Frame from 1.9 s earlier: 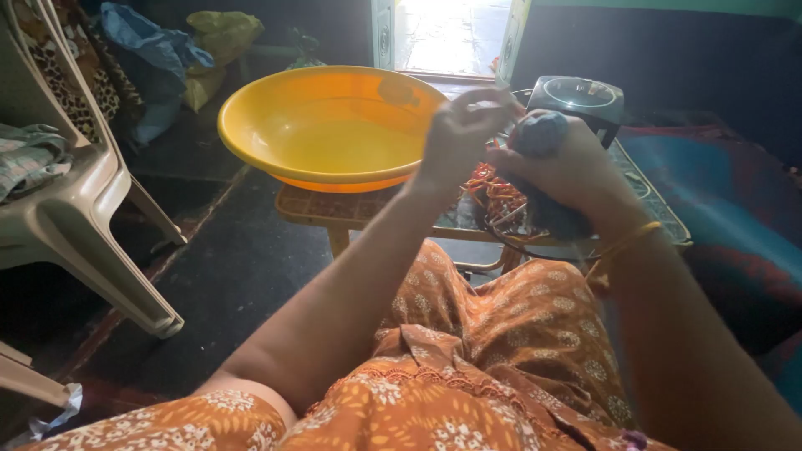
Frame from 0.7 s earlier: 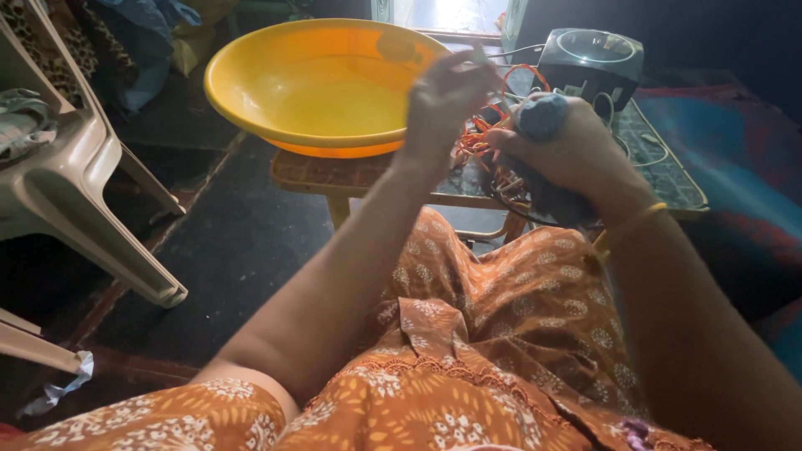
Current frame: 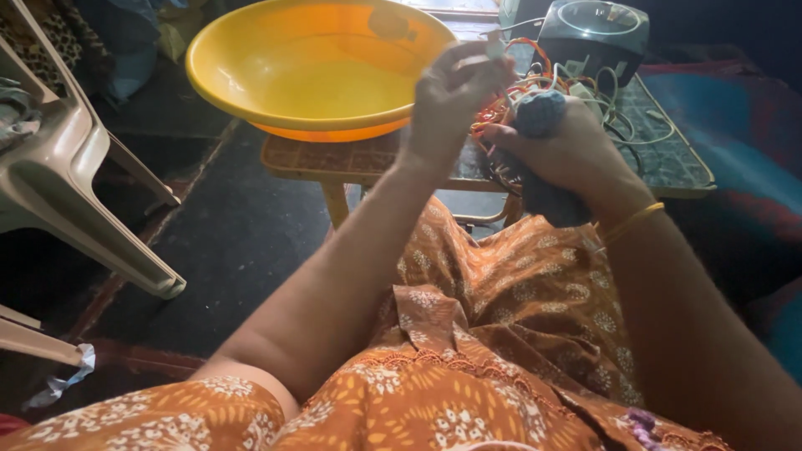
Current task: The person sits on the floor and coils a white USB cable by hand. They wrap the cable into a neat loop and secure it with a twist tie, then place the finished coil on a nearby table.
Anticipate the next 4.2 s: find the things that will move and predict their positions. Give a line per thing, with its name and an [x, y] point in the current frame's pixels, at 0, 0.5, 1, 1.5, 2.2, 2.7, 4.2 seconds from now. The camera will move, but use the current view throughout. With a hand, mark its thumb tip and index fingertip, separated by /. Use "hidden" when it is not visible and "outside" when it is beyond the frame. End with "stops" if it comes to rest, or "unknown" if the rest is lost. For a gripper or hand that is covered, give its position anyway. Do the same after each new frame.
white USB cable: [501, 73] [504, 70] [488, 91] [452, 105] [442, 107] [439, 112] [432, 109]
blue-grey cloth: [539, 118] [544, 108] [520, 134] [534, 157] [523, 144] [524, 152] [552, 174]
left hand: [497, 67]/[493, 50] [506, 80]/[498, 63] [489, 105]/[479, 84] [495, 136]/[512, 136] [475, 119]/[479, 117] [483, 133]/[490, 127] [452, 112]/[459, 104]
right hand: [490, 140]/[509, 138] [502, 122]/[511, 123] [475, 159]/[497, 150] [494, 169]/[507, 152] [481, 180]/[505, 162] [487, 184]/[507, 167] [506, 206]/[536, 194]

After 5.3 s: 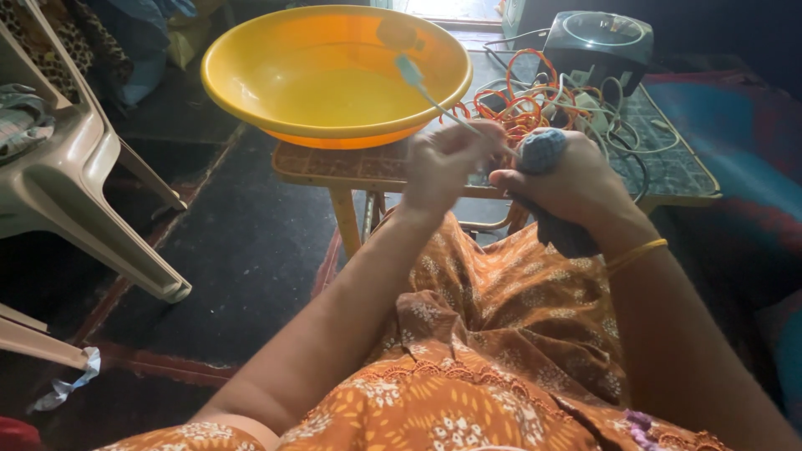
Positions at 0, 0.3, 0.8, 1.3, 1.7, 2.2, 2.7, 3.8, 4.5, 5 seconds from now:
white USB cable: [456, 119] [439, 120] [438, 119] [438, 111] [461, 127] [461, 123] [459, 119] [433, 115] [431, 113] [426, 113]
blue-grey cloth: [541, 154] [574, 155] [574, 156] [565, 158] [540, 154] [537, 158] [559, 164] [544, 185] [531, 172] [528, 170]
left hand: [494, 136]/[501, 127] [461, 124]/[465, 117] [459, 116]/[461, 125] [460, 114]/[466, 108] [504, 145]/[511, 142] [506, 143]/[507, 141] [481, 130]/[485, 123] [474, 125]/[475, 119] [478, 127]/[481, 121] [477, 116]/[493, 119]
right hand: [500, 182]/[522, 174] [526, 177]/[556, 173] [527, 175]/[556, 165] [521, 180]/[549, 169] [498, 179]/[526, 170] [501, 185]/[521, 178] [510, 185]/[544, 189] [496, 208]/[520, 203] [484, 193]/[508, 189] [487, 193]/[509, 184]

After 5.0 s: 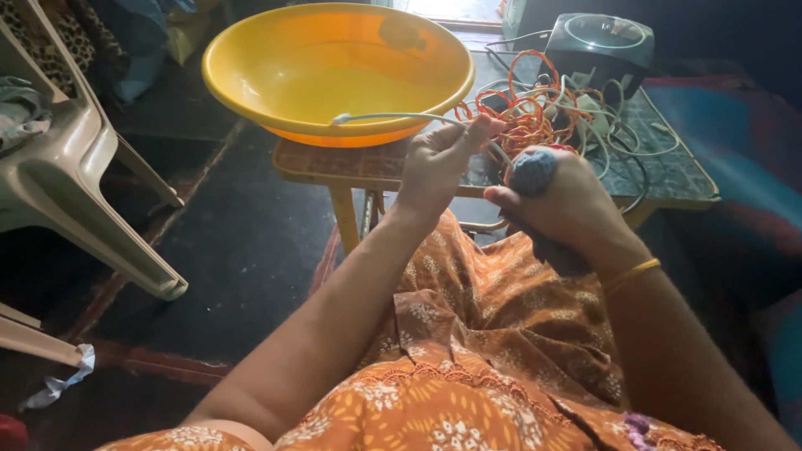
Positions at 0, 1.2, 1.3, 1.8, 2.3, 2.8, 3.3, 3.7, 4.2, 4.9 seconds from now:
white USB cable: [432, 116] [435, 120] [433, 122] [408, 104] [429, 102] [408, 98] [414, 104] [428, 108] [417, 97] [422, 99]
blue-grey cloth: [533, 174] [555, 196] [561, 208] [549, 184] [552, 155] [579, 171] [534, 144] [557, 141] [580, 156] [566, 151]
left hand: [483, 120]/[499, 123] [464, 109]/[473, 117] [454, 108]/[466, 110] [440, 90]/[449, 85] [509, 138]/[516, 130] [443, 104]/[450, 99] [477, 117]/[485, 111] [492, 125]/[499, 114] [447, 97]/[453, 93] [460, 99]/[467, 93]
right hand: [492, 197]/[514, 188] [517, 214]/[536, 207] [520, 226]/[541, 219] [506, 198]/[529, 193] [504, 173]/[537, 174] [533, 183]/[561, 176] [495, 162]/[520, 151] [516, 156]/[547, 145] [536, 166]/[565, 164] [522, 157]/[553, 151]

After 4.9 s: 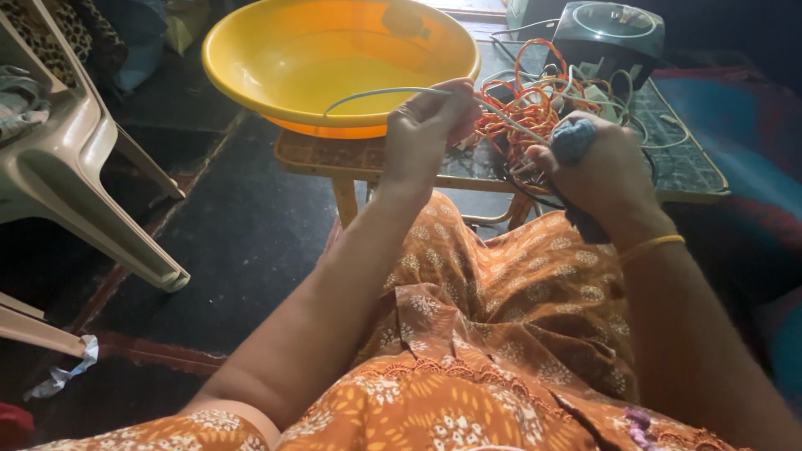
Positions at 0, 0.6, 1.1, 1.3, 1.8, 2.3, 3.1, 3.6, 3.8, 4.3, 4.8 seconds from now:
white USB cable: [426, 90] [431, 87] [418, 90] [423, 107] [410, 90] [417, 91] [411, 87] [395, 79] [393, 91] [397, 89] [399, 92]
blue-grey cloth: [573, 144] [578, 157] [565, 163] [539, 150] [570, 164] [550, 142] [574, 135] [569, 148] [551, 138] [555, 149] [563, 149]
left hand: [465, 91]/[472, 84] [475, 90]/[485, 89] [464, 95]/[472, 88] [505, 132]/[510, 118] [463, 97]/[461, 80] [479, 103]/[479, 86] [446, 83]/[450, 74] [459, 92]/[468, 89] [488, 111]/[495, 104] stops
right hand: [527, 149]/[560, 144] [534, 162]/[565, 154] [523, 174]/[550, 171] [505, 167]/[531, 154] [526, 173]/[551, 169] [508, 156]/[536, 152] [533, 150]/[561, 145] [525, 165]/[559, 160] [511, 154]/[537, 143] [515, 168]/[540, 165] [521, 168]/[543, 161]

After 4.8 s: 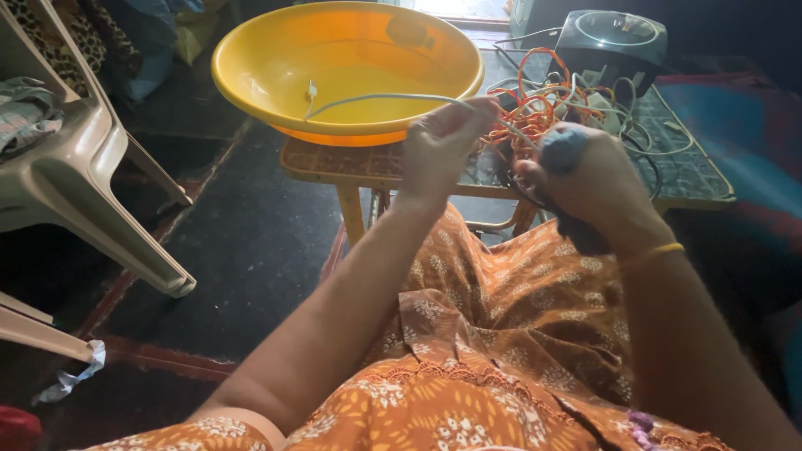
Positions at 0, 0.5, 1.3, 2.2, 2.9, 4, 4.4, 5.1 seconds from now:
white USB cable: [399, 96] [404, 98] [377, 65] [390, 71] [386, 68] [392, 45] [394, 27] [408, 32]
blue-grey cloth: [561, 152] [541, 138] [569, 157] [530, 150] [535, 147] [535, 150] [537, 156] [544, 154]
left hand: [488, 112]/[494, 104] [502, 123]/[510, 114] [477, 112]/[484, 101] [502, 133]/[507, 122] [492, 116]/[499, 120] [487, 123]/[494, 113] [513, 136]/[519, 125] [490, 118]/[500, 113]
right hand: [520, 171]/[542, 164] [500, 154]/[524, 146] [527, 170]/[555, 156] [494, 163]/[514, 146] [497, 163]/[523, 151] [499, 166]/[525, 160] [505, 171]/[523, 161] [506, 171]/[532, 166]

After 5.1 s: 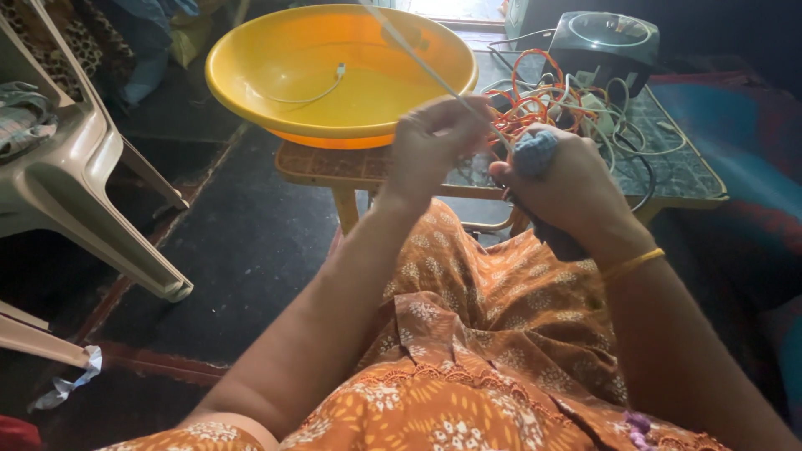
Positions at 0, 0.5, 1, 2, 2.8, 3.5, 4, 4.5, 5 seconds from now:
white USB cable: [395, 35] [376, 53] [369, 57] [373, 56] [351, 56] [332, 62] [361, 60] [333, 60] [321, 88]
blue-grey cloth: [534, 155] [538, 157] [533, 157] [537, 159] [544, 172] [550, 172] [540, 171] [548, 183] [552, 175]
left hand: [478, 120]/[489, 115] [483, 130]/[489, 116] [483, 124]/[491, 114] [501, 145]/[507, 142] [445, 101]/[448, 89] [414, 87]/[417, 79] [514, 156]/[518, 164] [462, 109]/[468, 107] [466, 112]/[477, 106]
right hand: [496, 172]/[522, 167] [498, 170]/[527, 161] [495, 171]/[521, 168] [498, 175]/[521, 165] [501, 184]/[527, 179] [508, 184]/[536, 179] [507, 184]/[528, 174] [503, 196]/[531, 197] [506, 187]/[522, 194]

